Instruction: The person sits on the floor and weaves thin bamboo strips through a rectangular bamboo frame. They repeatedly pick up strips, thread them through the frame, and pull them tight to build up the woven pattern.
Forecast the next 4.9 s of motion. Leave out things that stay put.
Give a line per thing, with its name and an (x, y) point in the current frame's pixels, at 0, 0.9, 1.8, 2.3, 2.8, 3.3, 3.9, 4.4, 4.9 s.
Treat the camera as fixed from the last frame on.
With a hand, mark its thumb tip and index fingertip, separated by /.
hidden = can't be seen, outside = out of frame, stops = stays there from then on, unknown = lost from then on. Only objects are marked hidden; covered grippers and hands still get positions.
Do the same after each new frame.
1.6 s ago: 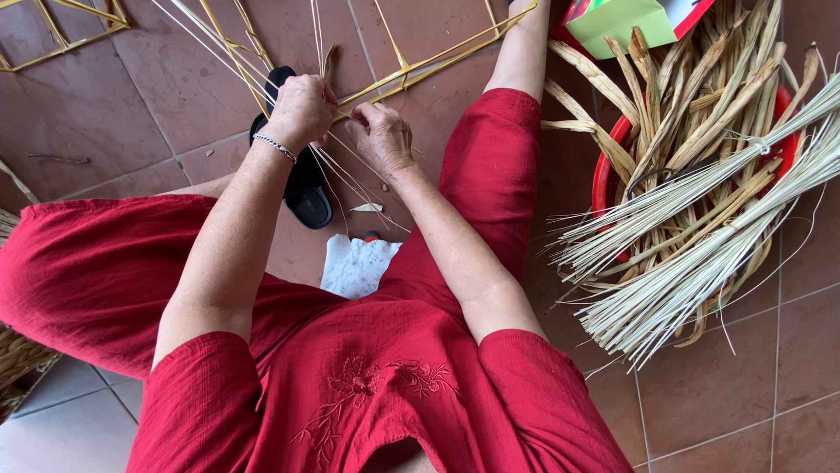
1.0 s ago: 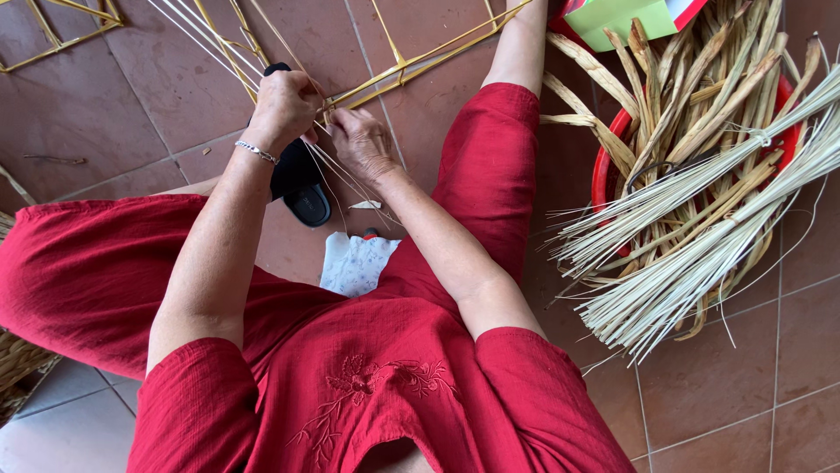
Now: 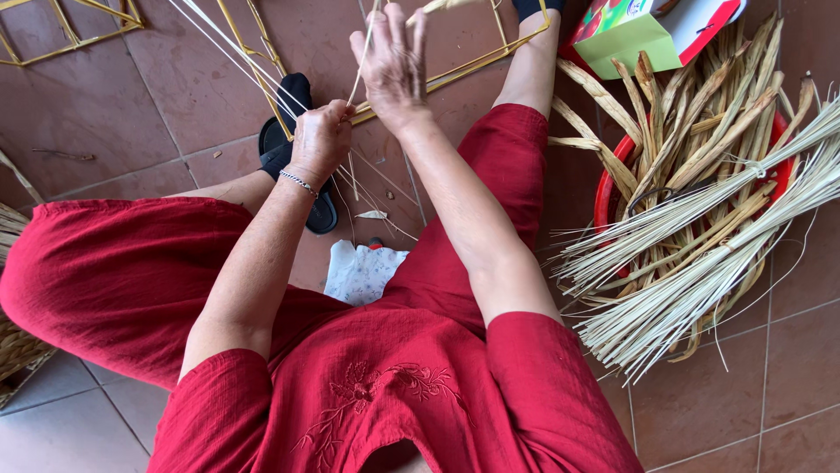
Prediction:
yellow rectangular frame: (374, 46) (382, 45) (385, 52) (385, 57) (381, 53) (368, 72) (358, 52) (379, 54) (379, 54)
flat tan fiber strip: (374, 26) (369, 77) (378, 136) (367, 120) (377, 120) (392, 132) (375, 124) (400, 133) (400, 133)
thin pale bamboo strip: hidden (332, 35) (312, 83) (310, 86) (314, 89) (309, 93) stops
thin pale bamboo strip: hidden hidden hidden hidden hidden hidden hidden (577, 263) (519, 201)
left hand: (347, 115)/(352, 107) (357, 120)/(356, 98) (360, 128)/(361, 129) (364, 124)/(367, 130) (335, 118)/(329, 121) (315, 101)/(334, 93) (296, 90)/(311, 87) (350, 102)/(359, 93) (452, 238)/(461, 228)
right hand: (363, 43)/(365, 35) (364, 62)/(372, 49) (377, 129)/(380, 129) (374, 121)/(378, 123) (393, 123)/(401, 125) (475, 153)/(481, 152) (578, 264)/(582, 265) (524, 281)/(528, 270) (329, 280)/(334, 261)

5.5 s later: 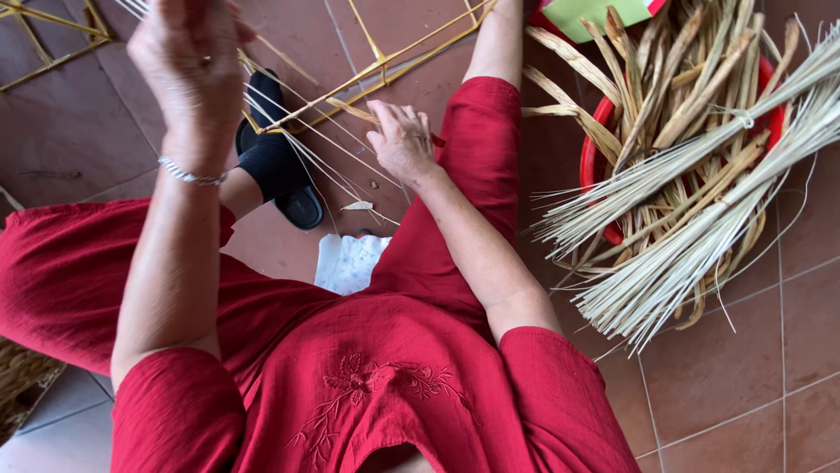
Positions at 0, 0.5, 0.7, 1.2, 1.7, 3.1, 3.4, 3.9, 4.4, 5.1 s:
yellow rectangular frame: (341, 46) (341, 46) (344, 43) (340, 35) (343, 50) (330, 26) (333, 33) (338, 40) (345, 39) (346, 33)
flat tan fiber strip: (361, 114) (358, 125) (360, 125) (386, 64) (334, 45) (344, 7) (331, 111) (346, 143) (364, 103) (383, 24)
thin pale bamboo strip: (269, 47) (285, 29) (277, 34) (266, 31) (285, 42) (262, 20) (266, 24) (262, 39) (269, 41) (260, 80)
left hand: (215, 9)/outside (308, 70)/(303, 57) (312, 82)/(307, 73) (322, 94)/(318, 85) (332, 91)/(329, 81) (330, 103)/(326, 93) (323, 96)/(327, 92) (331, 109)/(327, 84) (348, 104)/(336, 78) (348, 99)/(350, 93)
right hand: (370, 133)/(371, 105) (371, 139)/(388, 150) (373, 141)/(386, 153) (396, 41)/(370, 60) (357, 86)/(359, 101) (322, 105)/(325, 66) (314, 124)/(323, 113) (331, 124)/(339, 124) (361, 106)/(372, 101) (350, 49)/(357, 40)

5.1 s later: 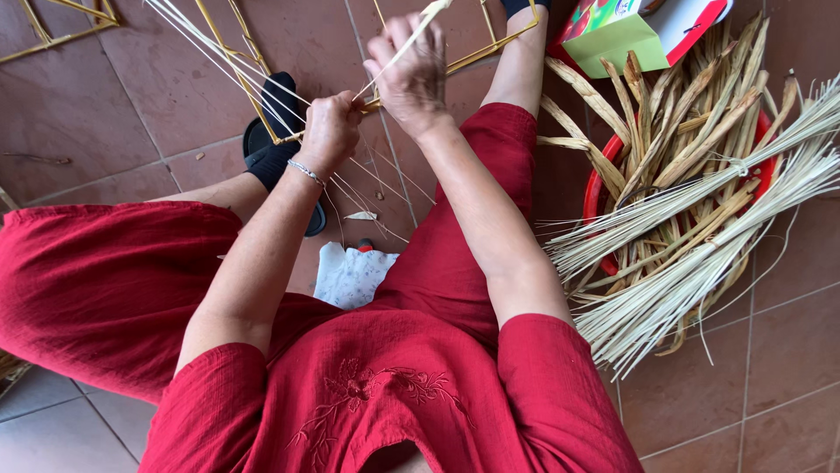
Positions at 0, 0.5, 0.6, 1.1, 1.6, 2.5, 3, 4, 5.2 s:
yellow rectangular frame: (367, 46) (369, 53) (369, 55) (367, 46) (368, 48) (369, 63) (357, 53) (366, 42) (366, 42)
flat tan fiber strip: (407, 42) (380, 118) (373, 116) (374, 59) (393, 90) (387, 133) (371, 122) (387, 98) (387, 98)
tied bundle of pale bamboo strips: (689, 200) (689, 200) (689, 200) (689, 200) (689, 200) (689, 200) (689, 200) (673, 248) (664, 222)
left hand: (359, 108)/(363, 103) (356, 122)/(361, 115) (357, 116)/(361, 112) (360, 106)/(363, 95) (367, 109)/(369, 110) (324, 89)/(336, 80) (297, 80)/(315, 77) (443, 235)/(445, 228) (197, 102)/(178, 88)
right hand: (369, 61)/(378, 54) (379, 129)/(383, 105) (373, 129)/(382, 110) (374, 45)/(368, 40) (381, 129)/(383, 111) (447, 167)/(453, 163) (566, 239)/(570, 248) (406, 254)/(404, 240) (652, 208)/(672, 203)

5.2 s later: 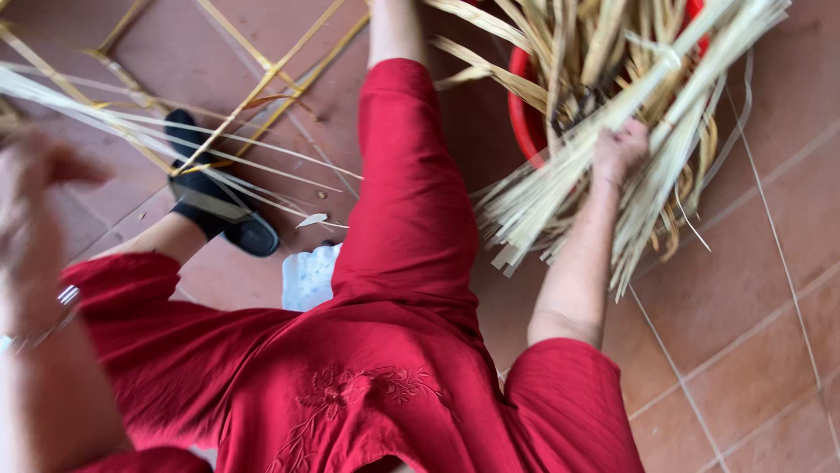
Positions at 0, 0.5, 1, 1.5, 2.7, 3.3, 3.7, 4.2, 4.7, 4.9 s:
yellow rectangular frame: (236, 66) (236, 66) (236, 66) (236, 66) (236, 66) (236, 66) (243, 50) (248, 56) stops
flat tan fiber strip: (278, 99) (278, 99) (278, 99) (278, 99) (278, 99) (274, 91) (276, 108) (289, 90) (262, 72) (249, 68)
thin pale bamboo strip: hidden (108, 146) (85, 198) (82, 207) outside (182, 62) (193, 35) (195, 57) (198, 60) (189, 57)
left hand: (66, 161)/(36, 154) (150, 140)/(109, 137) (89, 194)/(83, 183) (120, 188)/(124, 166) (47, 155)/(54, 149) (146, 35)/(142, 28) (229, 62)/(227, 54) (262, 93)/(248, 87) (263, 98)/(251, 88) (261, 100)/(246, 90)
right hand: (609, 110)/(628, 97) (396, 159)/(378, 161) (370, 125)/(358, 127) (339, 134)/(319, 118) (625, 28)/(572, 6) (280, 107)/(266, 83) (298, 116)/(296, 113) (255, 50)/(264, 83) (288, 109)/(289, 103) (272, 117)/(275, 110)

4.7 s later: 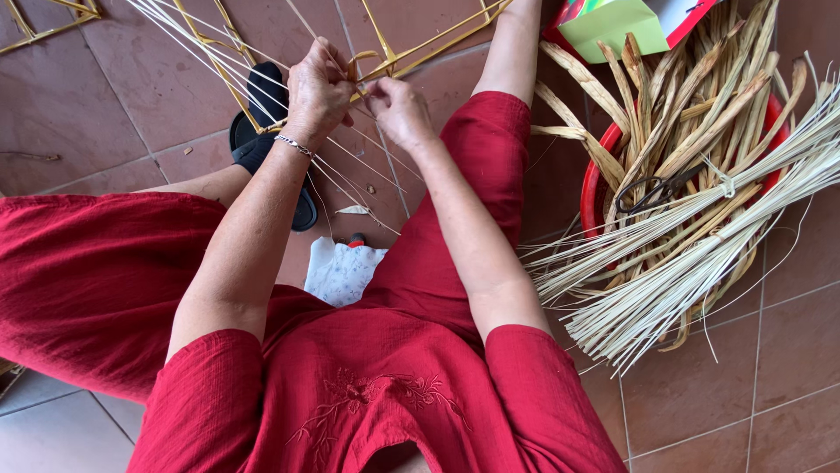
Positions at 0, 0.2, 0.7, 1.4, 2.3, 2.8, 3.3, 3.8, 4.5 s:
yellow rectangular frame: (352, 39) (349, 37) (347, 37) (343, 34) (343, 27) (350, 34) (344, 31) (336, 31) (338, 34)
flat tan fiber strip: (364, 58) (353, 50) (361, 101) (379, 134) (367, 65) (377, 67) (389, 66) (430, 37) (387, 88)
thin pale bamboo strip: (302, 21) (297, 15) (322, 26) (305, 23) (324, 14) (353, 22) (311, 14) (307, 4) outside
left hand: (349, 78)/(342, 65) (345, 79)/(335, 65) (351, 80)/(355, 76) (341, 87)/(342, 70) (359, 85)/(352, 71) (359, 90)/(364, 93) (361, 89)/(347, 57) (364, 85)/(370, 76) (336, 68)/(336, 40)
right hand: (365, 95)/(367, 89) (349, 98)/(352, 91) (349, 99)/(358, 99) (359, 95)/(360, 95) (354, 50)/(366, 31) (392, 94)/(396, 77) (393, 63)/(402, 62) (374, 22)/outside (423, 106)/(432, 95)

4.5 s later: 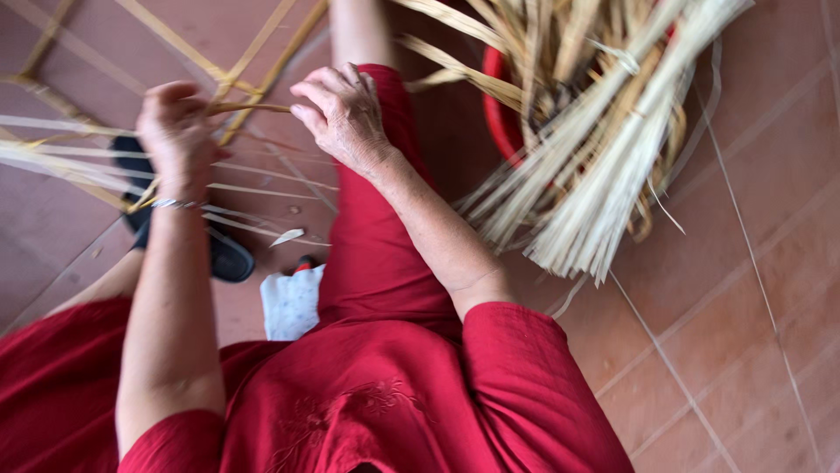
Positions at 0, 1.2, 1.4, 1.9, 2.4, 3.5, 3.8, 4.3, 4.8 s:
yellow rectangular frame: (184, 72) (152, 66) (154, 75) (154, 94) (154, 94) (173, 88) (175, 91) (169, 87) (161, 81)
flat tan fiber strip: (256, 106) (224, 109) (224, 109) (224, 109) (235, 114) (200, 71) (195, 62) (185, 67) (174, 62)
thin pale bamboo strip: (85, 55) hidden hidden (30, 128) stops
thin pale bamboo strip: hidden (483, 162) (181, 225) (66, 129) (12, 98) (119, 78) (151, 80) (147, 72) (121, 64)
left hand: (205, 106)/(189, 78) (156, 111)/(122, 75) (171, 107)/(119, 69) (192, 186)/(189, 173) (47, 104)/(40, 95) (214, 107)/(195, 104) (210, 102)/(215, 87) (219, 103)/(220, 97) (219, 108)/(214, 101)
right hand: (302, 108)/(305, 94) (418, 236)/(418, 238) (301, 326)/(293, 316) (224, 189)/(219, 183) (241, 129)/(233, 106) (205, 60)/(197, 68) (239, 97)/(243, 100) (228, 127)/(244, 121) (236, 122)/(243, 115)

